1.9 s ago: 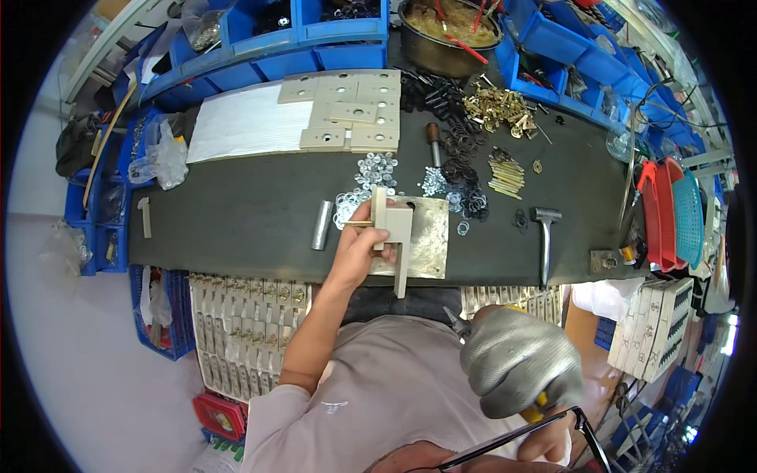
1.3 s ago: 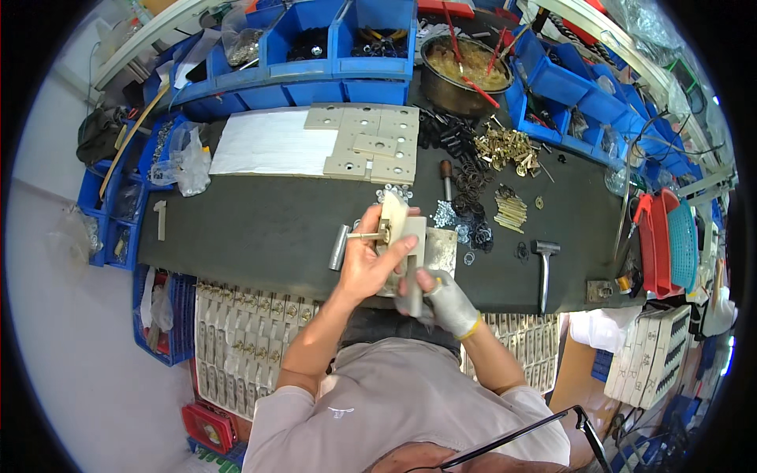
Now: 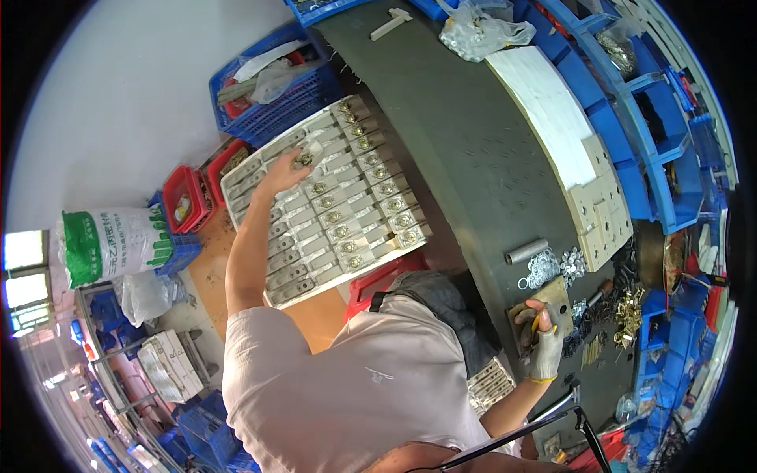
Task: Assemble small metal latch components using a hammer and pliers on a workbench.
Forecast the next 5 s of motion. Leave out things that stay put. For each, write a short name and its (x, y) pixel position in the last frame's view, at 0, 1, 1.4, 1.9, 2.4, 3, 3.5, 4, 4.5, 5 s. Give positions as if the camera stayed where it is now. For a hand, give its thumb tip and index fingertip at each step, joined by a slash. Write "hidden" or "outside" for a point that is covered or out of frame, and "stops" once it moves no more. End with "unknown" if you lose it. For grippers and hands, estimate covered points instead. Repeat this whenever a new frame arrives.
yellow-handled pliers: (543, 319) (543, 321) (535, 322) (552, 293) hidden hidden (549, 294) (546, 317) (620, 298) (615, 296)
assembled metal latch with brass spindle: (311, 160) (327, 166) hidden hidden hidden hidden hidden hidden hidden hidden
metal latch handle: hidden (295, 148) (353, 164) (497, 215) (553, 232) (562, 212) (495, 236) (496, 279) (527, 327) (528, 327)
left hand: (310, 169)/(301, 152) (291, 158)/(285, 147) (359, 156)/(345, 120) (519, 220)/(530, 193) (572, 239)/(571, 231) (581, 215)/(581, 210) (519, 233)/(520, 219) (518, 280)/(528, 251) (531, 329)/(556, 309) (532, 328)/(557, 307)
right hand: (547, 309)/(531, 302) (567, 302)/(546, 295) (556, 305)/(534, 300) (551, 287)/(532, 288) (564, 266)/(551, 253) (567, 259)/(552, 242) (550, 288)/(530, 288) (550, 306)/(532, 301) (618, 294)/(622, 294) (614, 299)/(618, 295)

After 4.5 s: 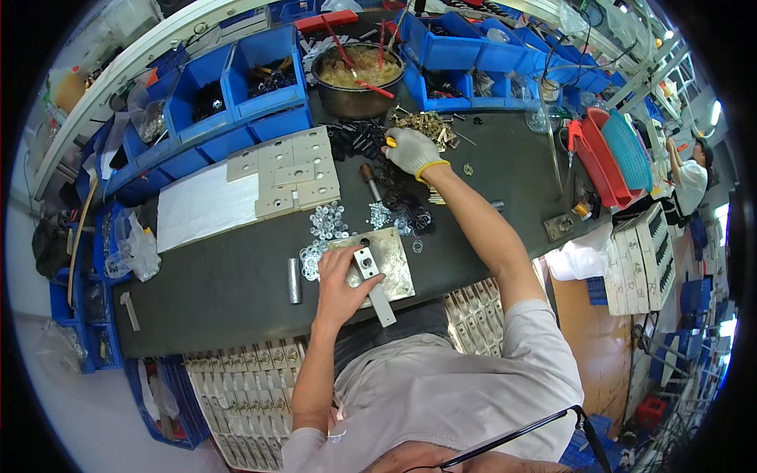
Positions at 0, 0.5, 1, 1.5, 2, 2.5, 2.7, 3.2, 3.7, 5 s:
yellow-handled pliers: (392, 143) (393, 146) (384, 250) (393, 261) (411, 220) (396, 251) (387, 270) (391, 236) (355, 222) (384, 265)
right hand: (384, 147)/(390, 138) (393, 149)/(393, 141) (370, 261)/(372, 244) (385, 267)/(380, 247) (406, 226)/(408, 211) (380, 255)/(384, 245) (376, 272)/(374, 257) (379, 237)/(377, 227) (352, 228)/(352, 215) (375, 268)/(372, 253)

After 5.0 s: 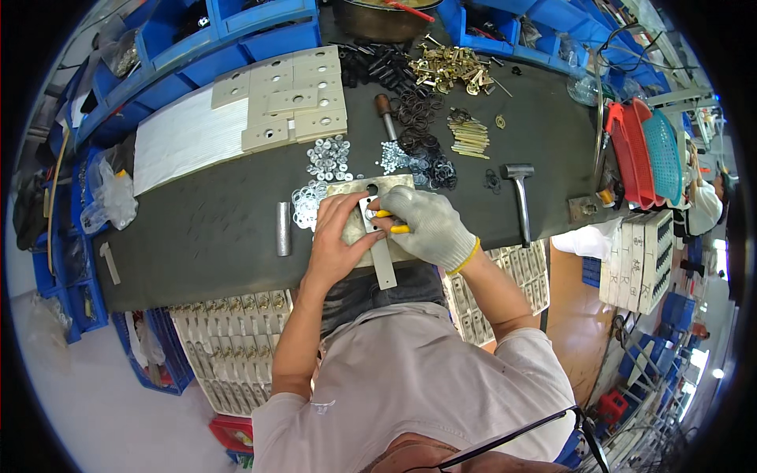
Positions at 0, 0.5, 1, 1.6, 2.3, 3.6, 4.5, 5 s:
yellow-handled pliers: (393, 222) (382, 167) (437, 197) (396, 233) (394, 227) (480, 159) (480, 183) (506, 213)
rectangular metal base plate with hole: (292, 99) (292, 99) (292, 99) (292, 99) (292, 99) (289, 102) (317, 226) (332, 236)
left hand: (378, 237)/(366, 195) (359, 218)/(355, 190) (381, 145)/(382, 139) (363, 194)/(360, 195) (366, 204)/(361, 201) (293, 118)/(294, 87) (290, 211)/(316, 217) (305, 223)/(327, 226)
right hand: (382, 225)/(380, 206) (387, 166)/(383, 155) (425, 196)/(426, 183) (384, 233)/(389, 218) (377, 226)/(390, 218) (511, 145)/(475, 128) (478, 140)/(479, 149) (532, 211)/(523, 199)

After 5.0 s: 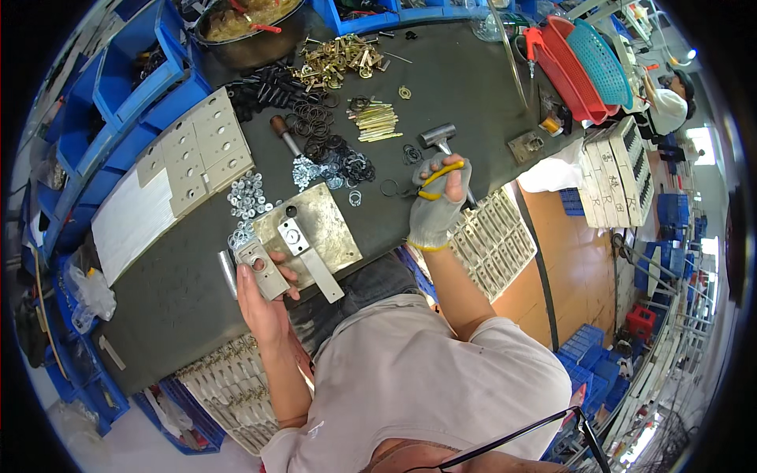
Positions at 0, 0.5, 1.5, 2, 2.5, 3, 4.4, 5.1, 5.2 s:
yellow-handled pliers: (431, 183) (364, 216) (313, 303) (333, 282) (345, 240) (337, 237) (391, 164) (305, 259) (306, 258)
rectangular metal base plate with hole: (263, 271) (274, 262) (285, 272) (290, 277) (283, 277) (283, 232) (275, 234) stops
black retaining ring: (389, 188) (297, 232) hidden hidden hidden (297, 233) (295, 237) hidden hidden
thin brass pin: hidden hidden hidden hidden hidden hidden (352, 169) (261, 249) (260, 248)
left hand: (239, 266)/(262, 261) (258, 258)/(285, 240) (318, 273)/(315, 242) (319, 266)/(327, 254) (300, 264)/(306, 259) (275, 211)/(283, 210) (188, 242)/(186, 239) (252, 255)/(251, 239) (269, 256)/(268, 241)
right hand: (456, 172)/(447, 162) (436, 179)/(403, 190) (304, 319)/(301, 317) (377, 320)/(318, 297) (319, 253)/(323, 243) (316, 240)/(326, 237) (373, 168)/(360, 152) (291, 257)/(274, 232) (286, 260)/(271, 234)

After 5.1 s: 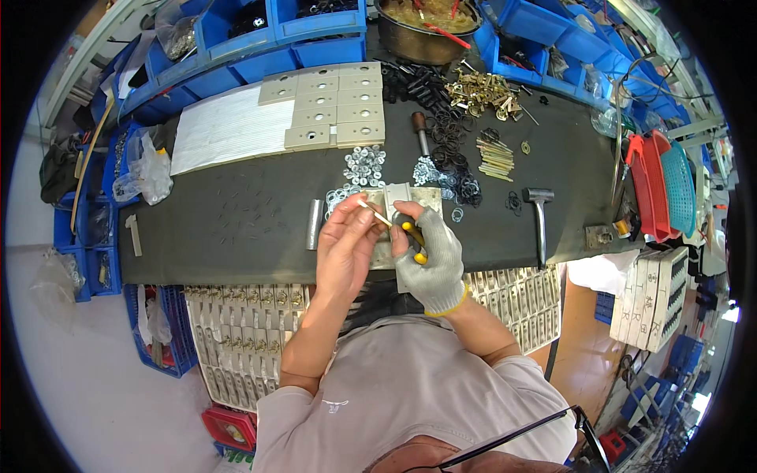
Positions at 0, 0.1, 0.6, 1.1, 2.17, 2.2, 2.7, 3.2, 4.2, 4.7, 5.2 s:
yellow-handled pliers: (414, 241) (416, 241) (432, 236) (430, 217) (461, 175) (477, 152) (522, 131) (456, 219) (438, 211) (420, 190) (464, 186)
brass spindle with round head: hidden hidden hidden hidden hidden hidden hidden (416, 209) (402, 219) stops
left hand: (362, 215)/(368, 201) (376, 224)/(381, 211) (400, 241)/(399, 229) (404, 236)/(385, 186) (396, 234)/(378, 188) (395, 234)/(378, 188) (398, 234)/(380, 190) (407, 231)/(388, 187) (406, 229)/(402, 205) stops
right hand: (399, 235)/(401, 205) (395, 234)/(398, 205) (406, 233)/(408, 223) (415, 216)/(417, 209) (442, 178)/(450, 163) (456, 156)/(463, 143) (510, 126)/(513, 121) (441, 216)/(431, 205) (416, 225)/(416, 208) (430, 151)/(412, 205) (513, 157)/(447, 202)

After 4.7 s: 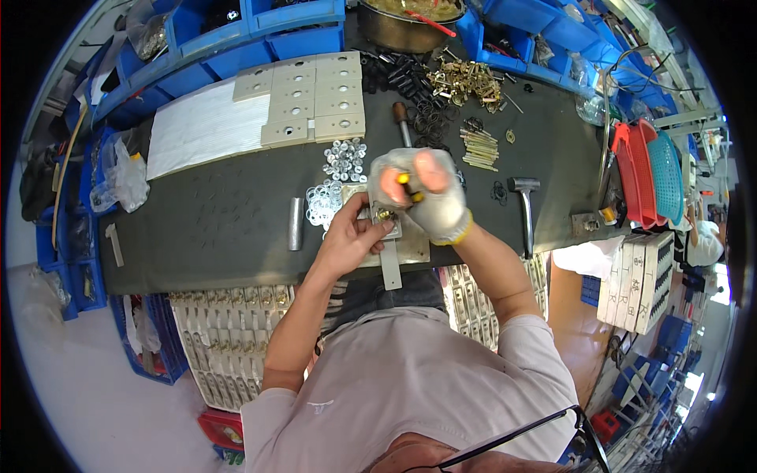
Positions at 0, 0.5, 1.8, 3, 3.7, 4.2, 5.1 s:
yellow-handled pliers: (407, 189) (456, 188) (439, 226) (485, 266) (492, 198) (483, 200) (467, 214)
left hand: (390, 223)/(381, 201) (390, 225)/(381, 202) (398, 238)/(387, 196) (400, 238)/(386, 197) (382, 219)/(379, 195) (379, 224)/(378, 198) (377, 224)/(377, 199)
right hand: (419, 149)/(398, 204) (511, 159)/(436, 203) (466, 207)/(427, 231) (544, 292)/(452, 255) (531, 190)/(502, 167) (524, 186)/(488, 177) (460, 214)/(459, 204)

